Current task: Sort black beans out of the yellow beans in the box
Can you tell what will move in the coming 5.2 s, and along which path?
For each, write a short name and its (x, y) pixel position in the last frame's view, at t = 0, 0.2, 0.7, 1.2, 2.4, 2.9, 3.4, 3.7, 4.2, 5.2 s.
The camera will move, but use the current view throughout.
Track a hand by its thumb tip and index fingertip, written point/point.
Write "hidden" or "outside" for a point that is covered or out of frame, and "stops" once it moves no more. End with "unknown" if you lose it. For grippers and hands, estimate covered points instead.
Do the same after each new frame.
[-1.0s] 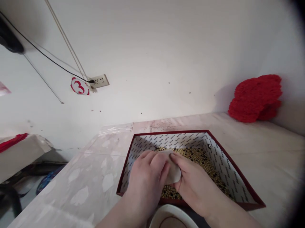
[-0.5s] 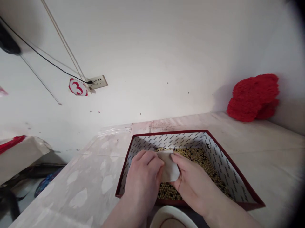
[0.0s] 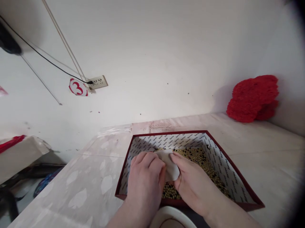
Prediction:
folded white paper: (168, 166) (166, 167) (168, 165) (164, 168) (173, 154) (171, 158) (170, 159) (170, 159) (170, 166) (168, 164)
left hand: (160, 164)/(161, 172) (159, 163)/(160, 171) (161, 163)/(162, 171) (158, 161)/(159, 168) (148, 170)/(150, 172) (146, 180)/(147, 180) (144, 194)/(145, 190) (149, 179)/(149, 181) (166, 161)/(169, 166) (162, 165)/(163, 172)
right hand: (168, 154)/(168, 153) (168, 155)/(168, 153) (168, 155)/(168, 154) (166, 156)/(164, 154) (175, 157)/(175, 152) (180, 149)/(179, 145) (179, 153)/(177, 147) (178, 149)/(176, 145) (170, 153)/(169, 151) (168, 153)/(168, 153)

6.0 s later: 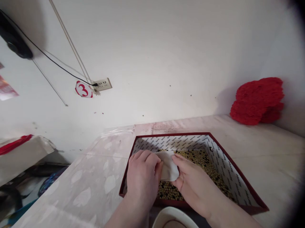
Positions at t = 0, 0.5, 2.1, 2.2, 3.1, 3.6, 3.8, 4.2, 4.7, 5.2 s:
folded white paper: (167, 167) (166, 170) (174, 159) (173, 160) (171, 165) (169, 166) (166, 166) (168, 163) (168, 163) (167, 169)
left hand: (157, 159)/(158, 167) (158, 161)/(159, 168) (154, 189)/(155, 186) (153, 192)/(154, 188) (167, 165)/(169, 167) (161, 166)/(163, 172) (159, 164)/(160, 170) (157, 170)/(160, 176) (166, 188)/(166, 192) (153, 158)/(153, 162)
right hand: (171, 155)/(169, 154) (169, 156)/(165, 155) (182, 151)/(181, 147) unknown

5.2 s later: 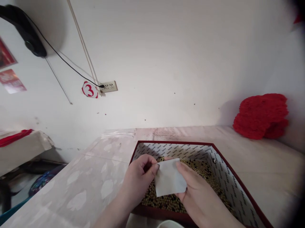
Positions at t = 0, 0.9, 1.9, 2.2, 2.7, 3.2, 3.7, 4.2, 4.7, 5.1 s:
folded white paper: (170, 178) (180, 170) (154, 159) (147, 159) (149, 160) (151, 160) (164, 179) (169, 185) (170, 186) (170, 183)
left hand: (156, 165)/(156, 169) (153, 160)/(156, 156) (147, 153)/(149, 149) (142, 154)/(143, 146) (143, 153)/(143, 146) (145, 154)/(145, 147) (161, 161)/(166, 165) (168, 168)/(168, 178) (174, 174)/(171, 178) (166, 169)/(166, 166)
right hand: (175, 162)/(169, 158) (181, 162)/(179, 159) (186, 185)/(183, 184) (183, 170)/(183, 167) (168, 171)/(168, 165) (177, 166)/(182, 171) (169, 170)/(171, 176) (175, 175)/(173, 169) (176, 181)/(171, 176) (174, 177)/(174, 180)

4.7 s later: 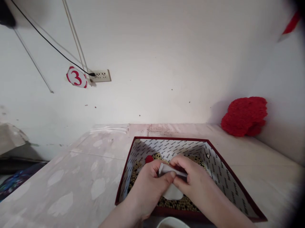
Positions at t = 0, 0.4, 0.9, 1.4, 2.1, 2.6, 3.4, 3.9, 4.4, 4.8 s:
folded white paper: (173, 184) (171, 180) (178, 181) (178, 185) (177, 183) (188, 225) (183, 182) (194, 153) (193, 153) (191, 154)
left hand: (178, 172)/(174, 175) (168, 167)/(167, 163) (176, 172)/(172, 170) (172, 165)/(171, 178) (171, 165)/(170, 179) outside (171, 182)/(166, 187) (154, 189)/(154, 184) (148, 200)/(149, 196) (147, 195)/(147, 194)
right hand: (177, 177)/(173, 173) (175, 174)/(175, 177) (176, 165)/(178, 175) (175, 166)/(179, 177) (176, 165)/(180, 176) (190, 226)/(197, 220) (183, 172)/(187, 175) (201, 142)/(200, 145) (201, 143)/(199, 142) (198, 144)/(197, 145)

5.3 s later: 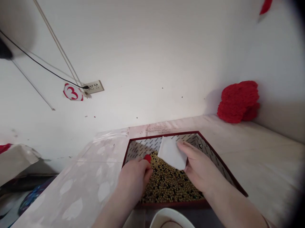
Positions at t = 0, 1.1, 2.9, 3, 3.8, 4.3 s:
folded white paper: (172, 153) (158, 179) (160, 161) (164, 157) (167, 158) (162, 161)
left hand: (149, 170)/(149, 174) (154, 163)/(159, 163) unknown
right hand: (177, 142)/(178, 145) (158, 160)/(159, 166) (167, 150)/(167, 153) (169, 148)/(170, 151) (172, 148)/(172, 148) (167, 149)/(166, 153)

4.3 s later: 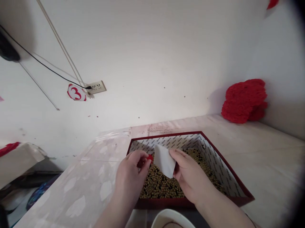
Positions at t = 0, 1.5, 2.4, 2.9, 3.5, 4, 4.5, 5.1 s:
folded white paper: (164, 161) (165, 181) (170, 158) (169, 160) (168, 160) (168, 173) (160, 176) (166, 175)
left hand: (147, 161)/(150, 162) (155, 166)/(158, 174) (150, 175)/(152, 175) (152, 194)/(154, 189) (146, 188)/(148, 190) (162, 161)/(166, 164) (155, 162)/(159, 161) (158, 167)/(164, 158)
right hand: (169, 149)/(169, 153) (159, 161)/(162, 169) (175, 147)/(175, 149) (173, 148)/(172, 150) (172, 148)/(172, 150) (164, 151)/(165, 160) (160, 160)/(160, 164) (161, 159)/(161, 163)

